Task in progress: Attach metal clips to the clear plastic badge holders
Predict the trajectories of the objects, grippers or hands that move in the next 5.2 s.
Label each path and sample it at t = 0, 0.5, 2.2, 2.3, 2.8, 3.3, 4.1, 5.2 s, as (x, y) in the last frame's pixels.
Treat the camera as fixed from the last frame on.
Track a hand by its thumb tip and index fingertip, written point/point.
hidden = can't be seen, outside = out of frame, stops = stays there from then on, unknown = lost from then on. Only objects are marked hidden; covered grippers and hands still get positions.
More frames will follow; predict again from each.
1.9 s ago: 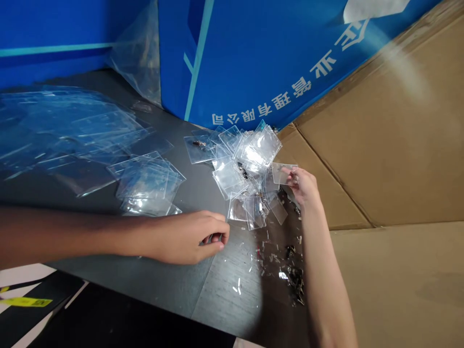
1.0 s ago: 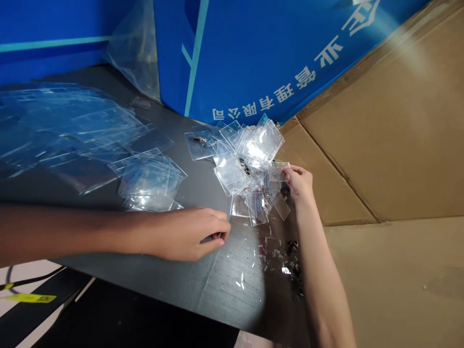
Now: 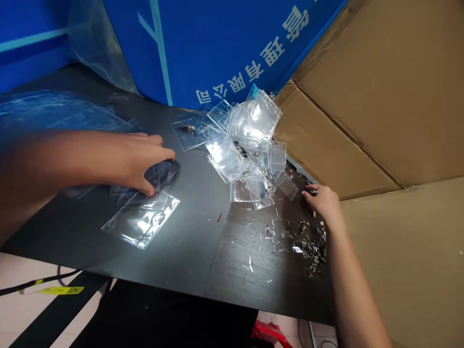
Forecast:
clear plastic badge holder: hidden (161, 178) (234, 216) (225, 227) (220, 204) (222, 208) (221, 208) (226, 210)
small metal clip: hidden (314, 189) hidden hidden (245, 217) (241, 215) (234, 218) (229, 221)
left hand: (152, 187)/(169, 162) (150, 178)/(165, 163) (223, 210)/(226, 209) (223, 211)/(234, 205) (226, 199)/(234, 175) (232, 212)/(222, 187) (228, 208)/(237, 187) (231, 219)/(240, 193)

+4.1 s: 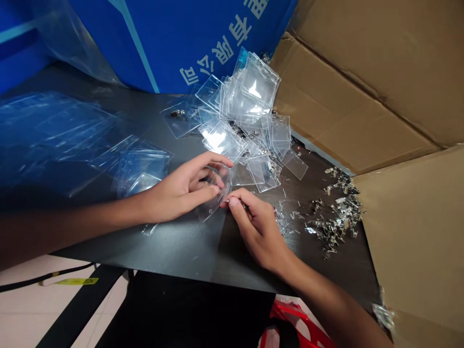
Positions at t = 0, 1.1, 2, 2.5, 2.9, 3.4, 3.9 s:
clear plastic badge holder: (215, 191) (220, 193) (221, 188) (221, 189) (218, 184) (228, 174) (271, 118)
small metal clip: (231, 201) (224, 204) (232, 206) (229, 199) (239, 189) hidden hidden
left hand: (223, 191)/(232, 168) (227, 202)/(234, 173) (229, 202)/(224, 164) (225, 194)/(222, 167) (225, 175)/(209, 173) (229, 196)/(217, 192) (223, 203)/(210, 205)
right hand: (229, 201)/(221, 212) (221, 204)/(224, 221) (219, 215)/(226, 227) (226, 204)/(234, 223) (235, 190)/(252, 172) (248, 174)/(263, 168) (278, 109)/(285, 112)

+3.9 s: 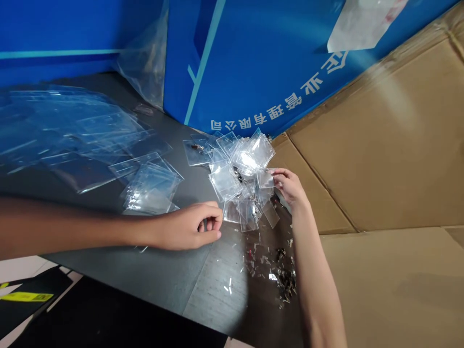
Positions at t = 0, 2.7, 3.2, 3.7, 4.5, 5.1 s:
clear plastic badge holder: hidden (156, 188) (156, 187) (173, 202) (218, 237) (221, 233)
small metal clip: hidden (297, 238) (299, 227) (273, 209) (242, 241) (245, 253)
left hand: (222, 236)/(210, 235) (173, 197)/(182, 183) (170, 189)/(175, 178) unknown
right hand: (271, 170)/(275, 174) (293, 235)/(291, 233) (292, 224)/(292, 219) (274, 213)/(270, 205) (223, 236)/(224, 242) (228, 237)/(225, 243)

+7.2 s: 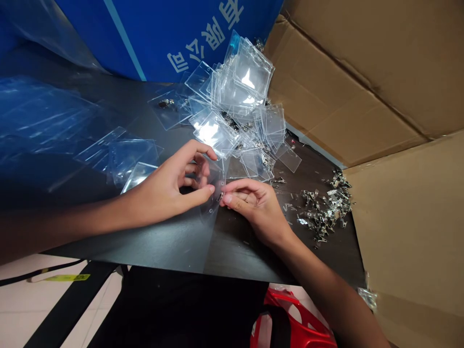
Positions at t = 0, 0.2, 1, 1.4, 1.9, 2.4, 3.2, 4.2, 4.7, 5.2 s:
clear plastic badge holder: (207, 189) (208, 186) (208, 185) (204, 189) (206, 184) (203, 190) (222, 193) (271, 116) (270, 127) (274, 126)
small metal clip: (225, 195) (226, 196) (225, 198) (226, 198) (228, 194) (230, 200) (241, 177) hidden hidden hidden
left hand: (215, 193)/(216, 163) (215, 189)/(215, 163) (218, 194)/(215, 165) (216, 194)/(218, 162) (219, 191)/(209, 155) (220, 198)/(213, 160) (219, 190)/(230, 176) (208, 202)/(217, 198) (210, 200)/(214, 201) (209, 195)/(208, 202)
right hand: (218, 202)/(223, 192) (218, 204)/(224, 192) (210, 209)/(220, 201) (214, 211)/(221, 198) (213, 208)/(221, 195) (209, 211)/(220, 201) (232, 187)/(245, 174) (268, 101)/(274, 106) (282, 116)/(289, 120) (281, 186)/(272, 186)

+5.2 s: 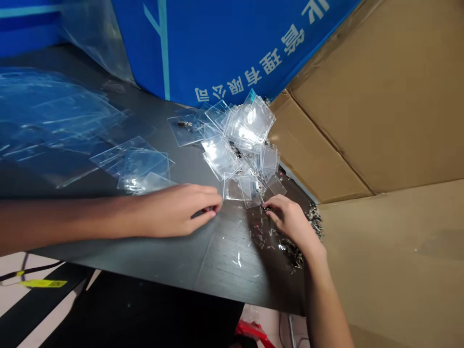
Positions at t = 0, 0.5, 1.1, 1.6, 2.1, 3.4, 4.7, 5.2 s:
clear plastic badge holder: (151, 188) (151, 206) (216, 204) (219, 213) (219, 215) (219, 215) (219, 213) (219, 224)
small metal clip: (265, 207) (238, 208) (244, 219) (235, 217) (227, 226) (232, 224) (236, 224) hidden
left hand: (213, 213)/(210, 219) (147, 201)/(162, 187) (216, 193)/(218, 184) (221, 215)/(218, 192) (219, 222)/(229, 197) (225, 217)/(221, 196) (229, 217)/(221, 216) (225, 222)/(237, 215)
right hand: (270, 212)/(263, 211) (235, 212)/(223, 204) (230, 213)/(229, 202) (223, 216)/(219, 216) (212, 226)/(207, 234) (217, 234)/(223, 218) (226, 226)/(232, 219) (237, 208)/(241, 195)

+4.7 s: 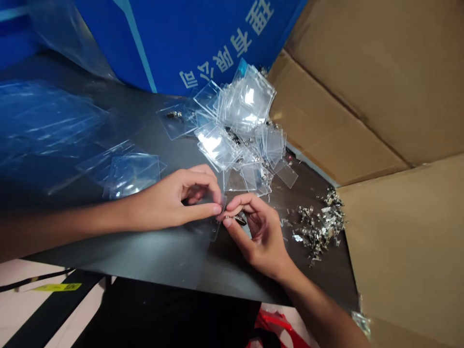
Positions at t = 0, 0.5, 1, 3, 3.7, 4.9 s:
clear plastic badge holder: (212, 208) (219, 218) (261, 150) (274, 144) stops
clear plastic badge holder: hidden hidden hidden hidden (208, 190) (200, 199)
small metal clip: hidden hidden hidden (333, 202) (239, 202) (226, 193)
left hand: (224, 211)/(217, 211) (219, 217)/(236, 208) (212, 195)/(218, 194) unknown
right hand: (221, 221)/(228, 213) (235, 200)/(241, 185) (256, 139)/(262, 139) (330, 205)/(326, 197) (227, 198)/(222, 206) (225, 202)/(227, 192)

